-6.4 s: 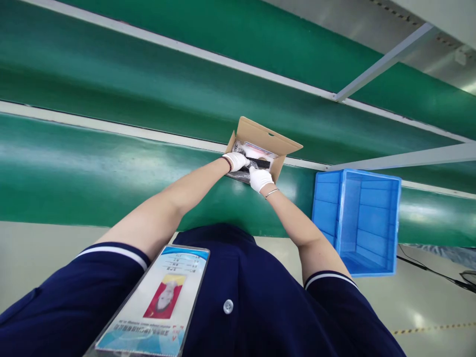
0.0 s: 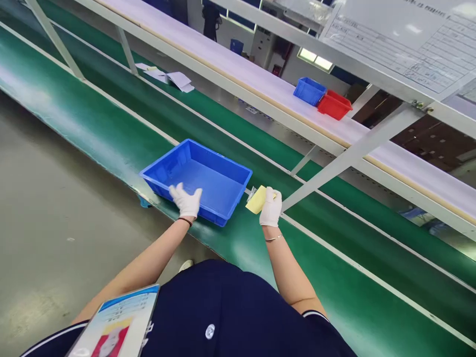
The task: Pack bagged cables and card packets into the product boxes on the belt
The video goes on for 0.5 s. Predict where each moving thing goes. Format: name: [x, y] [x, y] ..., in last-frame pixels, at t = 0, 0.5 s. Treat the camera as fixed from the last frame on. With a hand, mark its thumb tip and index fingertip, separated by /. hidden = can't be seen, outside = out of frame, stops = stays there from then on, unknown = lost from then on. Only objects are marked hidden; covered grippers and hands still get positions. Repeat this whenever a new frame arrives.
yellow label card in clear sleeve: [257, 199] [213, 189]
left hand: [210, 192]/[197, 184] [208, 191]/[206, 191]
right hand: [271, 186]/[269, 193] [227, 192]/[232, 189]

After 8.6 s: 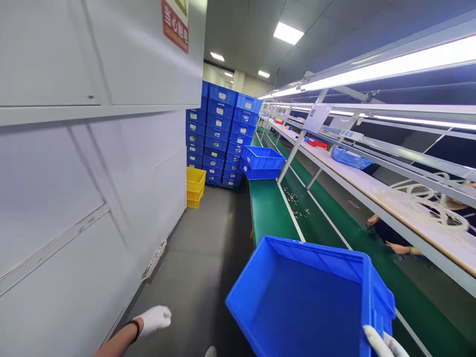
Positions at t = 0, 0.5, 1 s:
shallow blue plastic tray: hidden [243, 188] [238, 153]
left hand: [175, 318]/[173, 320] [223, 205]/[229, 214] [222, 158]/[221, 159]

